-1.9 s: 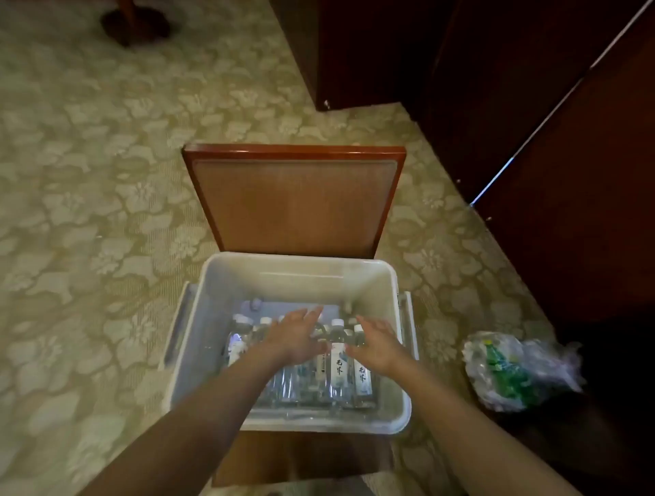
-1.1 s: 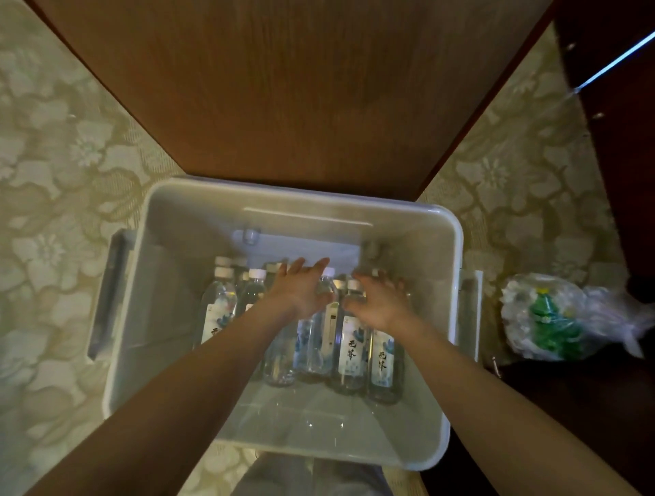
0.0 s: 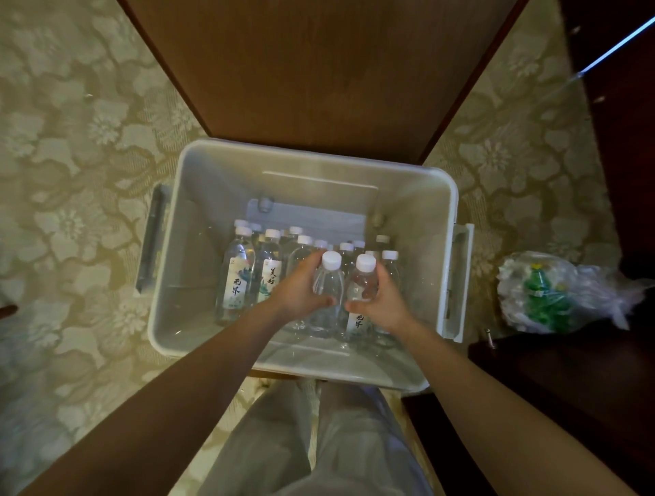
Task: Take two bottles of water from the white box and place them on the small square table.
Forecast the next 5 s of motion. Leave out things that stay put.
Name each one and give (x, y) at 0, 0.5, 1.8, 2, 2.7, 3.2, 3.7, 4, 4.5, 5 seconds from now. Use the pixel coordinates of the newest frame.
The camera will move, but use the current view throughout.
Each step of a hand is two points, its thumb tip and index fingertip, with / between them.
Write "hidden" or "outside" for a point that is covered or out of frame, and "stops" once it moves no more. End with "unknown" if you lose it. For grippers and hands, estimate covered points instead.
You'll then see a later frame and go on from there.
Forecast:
clear water bottle with white cap: (326, 295) (313, 287) outside outside outside outside outside outside outside outside
clear water bottle with white cap: (361, 299) (352, 288) outside outside outside outside outside outside hidden outside
left hand: (337, 302)/(328, 254) (321, 286)/(302, 251) outside unknown
right hand: (339, 308)/(357, 263) (339, 295)/(361, 261) outside outside outside unknown

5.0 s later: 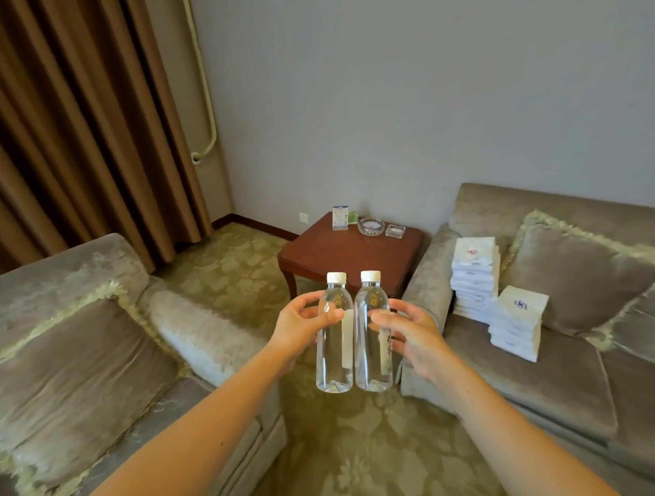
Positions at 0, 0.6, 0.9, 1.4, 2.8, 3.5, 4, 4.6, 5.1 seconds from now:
clear water bottle with white cap: (335, 333) (339, 213) (333, 191) (328, 204) (325, 239) stops
clear water bottle with white cap: (372, 332) (359, 222) (347, 199) (339, 210) (336, 240) stops
left hand: (344, 312)/(332, 294) (344, 210)/(335, 203) (336, 192)/(329, 186) (331, 208)/(325, 203) (331, 235)/(323, 228) (328, 234)/(320, 228) (327, 237)/(320, 230) (325, 238)/(321, 228) (327, 245)/(322, 233)
right hand: (370, 319)/(379, 303) (358, 215)/(363, 212) (346, 197)/(351, 194) (339, 210)/(343, 207) (335, 243)/(340, 234) stops

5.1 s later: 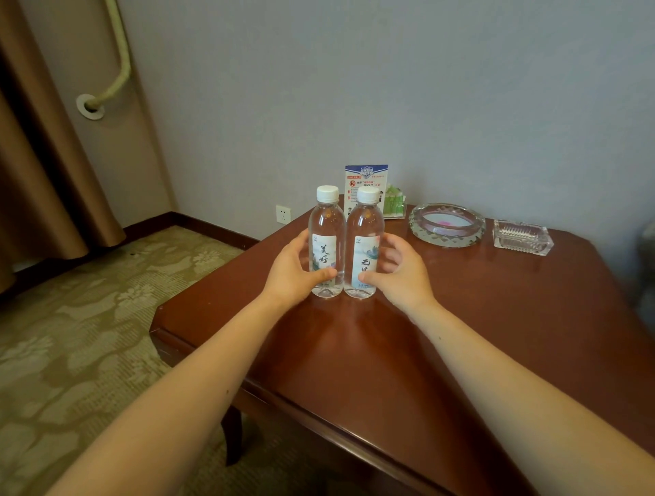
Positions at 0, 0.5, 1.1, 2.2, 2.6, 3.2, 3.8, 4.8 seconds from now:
clear water bottle with white cap: (326, 243) (327, 237) (328, 234) (333, 223) (333, 223) (333, 223) hidden hidden
left hand: (336, 271)/(320, 229) (335, 263)/(323, 226) (332, 261)/(324, 227) (343, 320)/(307, 274) (392, 225)/(360, 180) unknown
right hand: (360, 280)/(377, 238) (356, 275)/(376, 235) (354, 273)/(376, 234) (371, 333)/(386, 293) (448, 239)/(452, 204) unknown

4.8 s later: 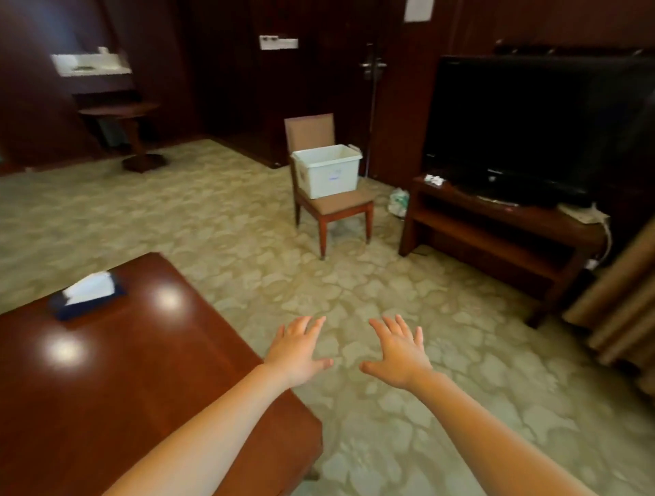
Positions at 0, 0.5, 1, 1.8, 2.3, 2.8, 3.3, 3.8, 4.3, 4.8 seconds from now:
left hand: (334, 357)/(322, 312) (394, 257)/(386, 233) (398, 204)/(386, 188) (356, 156)/(346, 148) (337, 142)/(327, 135) (322, 146)/(313, 144) (314, 163)/(306, 164) (312, 171)/(301, 173) stops
right hand: (358, 360)/(371, 314) (410, 260)/(420, 237) (409, 203)/(411, 186) (362, 154)/(363, 143) (343, 139)/(342, 131) (328, 145)/(327, 140) (322, 160)/(321, 160) (320, 170)/(322, 173) stops

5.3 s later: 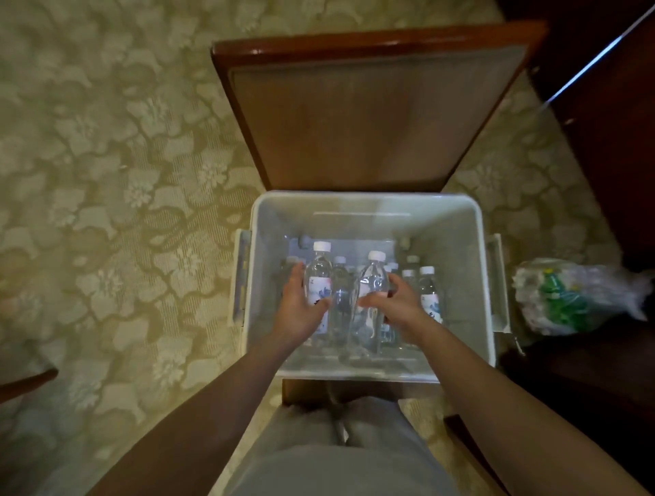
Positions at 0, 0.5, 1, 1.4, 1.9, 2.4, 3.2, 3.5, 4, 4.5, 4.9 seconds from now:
clear water bottle with white cap: (319, 291) (346, 317) outside outside outside hidden hidden hidden hidden hidden hidden
clear water bottle with white cap: (369, 303) (403, 319) (360, 419) outside outside outside hidden hidden hidden hidden hidden
left hand: (331, 297)/(303, 259) (349, 313)/(329, 290) outside/(266, 448) outside outside unknown
right hand: (359, 306)/(383, 277) (387, 325)/(396, 275) (355, 445)/(342, 373) outside unknown

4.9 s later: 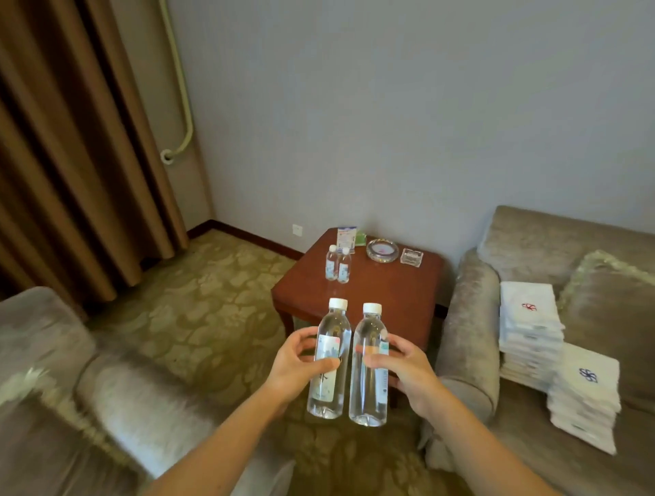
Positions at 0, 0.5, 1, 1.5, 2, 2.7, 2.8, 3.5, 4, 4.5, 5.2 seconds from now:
clear water bottle with white cap: (331, 359) (363, 264) (376, 257) (374, 275) (369, 277) (367, 278) (367, 278) (358, 272) stops
clear water bottle with white cap: (369, 365) (387, 271) (392, 266) (388, 279) (382, 281) stops
left hand: (339, 362)/(322, 331) (367, 265)/(357, 251) (379, 261)/(373, 246) (376, 281)/(371, 266) (372, 283)/(367, 267) (364, 283)/(363, 271) (365, 283)/(363, 271) (354, 282)/(356, 271) (352, 286)/(351, 275) (359, 286)/(362, 280) (377, 288)/(378, 275)
right hand: (360, 362)/(367, 338) (380, 266)/(386, 257) (388, 264)/(394, 256) (382, 283)/(393, 270) (375, 284)/(389, 273) (369, 262)/(366, 255) (369, 263)/(367, 255) (359, 260)/(362, 255) (353, 258)/(356, 251) (364, 262)/(365, 252) (386, 268)/(385, 264)

